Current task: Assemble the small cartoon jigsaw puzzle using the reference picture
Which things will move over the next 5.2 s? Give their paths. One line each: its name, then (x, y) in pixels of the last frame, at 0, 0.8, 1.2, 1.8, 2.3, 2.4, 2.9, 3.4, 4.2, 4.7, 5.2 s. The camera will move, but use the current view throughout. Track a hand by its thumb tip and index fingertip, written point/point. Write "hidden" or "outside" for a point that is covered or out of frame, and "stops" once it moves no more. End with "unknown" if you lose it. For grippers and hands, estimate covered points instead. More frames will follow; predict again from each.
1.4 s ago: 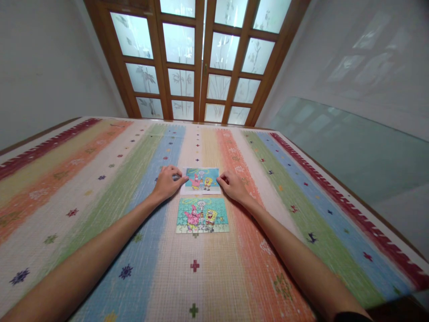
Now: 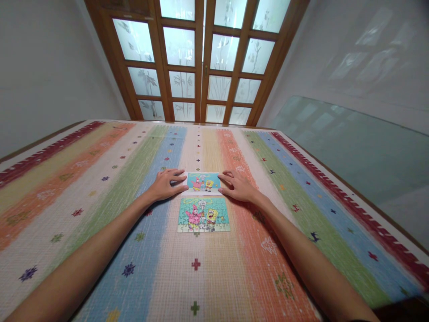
left hand: (187, 187)/(186, 180) (186, 186)/(186, 177) (185, 186)/(186, 176) (181, 176)/(182, 167) (185, 213)/(190, 192) (183, 218)/(190, 196) (177, 232)/(186, 200) (178, 231)/(185, 196) (180, 230)/(185, 196) stops
right hand: (219, 190)/(216, 179) (220, 189)/(217, 183) (220, 187)/(218, 178) (225, 188)/(223, 178) (230, 217)/(223, 193) (230, 222)/(222, 194) (230, 233)/(220, 196) (230, 233)/(220, 196) (229, 233)/(218, 199) stops

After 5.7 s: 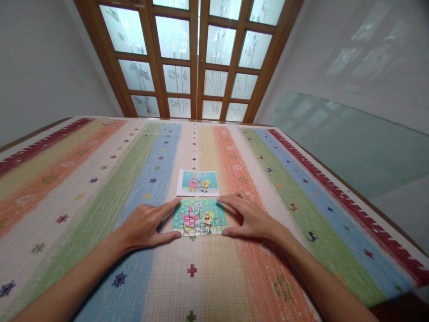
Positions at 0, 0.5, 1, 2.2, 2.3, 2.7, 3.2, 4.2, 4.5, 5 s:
left hand: (178, 232)/(180, 200) (175, 234)/(178, 198) (175, 234)/(179, 199) (177, 233)/(180, 200) (177, 232)/(180, 200) (177, 233)/(180, 199) (177, 232)/(180, 198) (175, 223)/(182, 218) stops
right hand: (224, 234)/(215, 203) (225, 233)/(216, 204) (225, 235)/(215, 204) (225, 234)/(214, 204) (225, 235)/(214, 204) (224, 234)/(214, 202) (226, 233)/(216, 202) (223, 222)/(220, 219) stops

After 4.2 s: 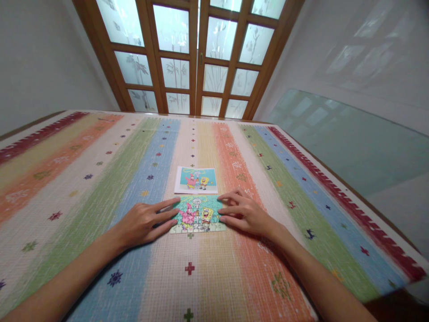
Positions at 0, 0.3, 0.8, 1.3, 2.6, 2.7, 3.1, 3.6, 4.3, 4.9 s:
assembled cartoon jigsaw puzzle: (198, 214) (198, 214) (198, 214) (198, 214) (198, 214) (198, 214) (199, 215) (235, 212) (255, 178) (253, 178)
left hand: (172, 220)/(179, 215) (171, 219)/(179, 215) (171, 221)/(179, 216) (171, 220)/(179, 217) (173, 219)/(182, 209) (172, 216)/(181, 206) (167, 211)/(177, 206) (168, 214)/(177, 210) (169, 218)/(180, 208) (169, 217)/(179, 208)
right hand: (222, 219)/(218, 217) (222, 219)/(220, 219) (222, 220)/(218, 218) (223, 219)/(219, 218) (205, 222)/(201, 210) (194, 230)/(189, 210) (176, 252)/(178, 216) (222, 239)/(215, 213) (245, 191)/(238, 179) (245, 191)/(238, 177)

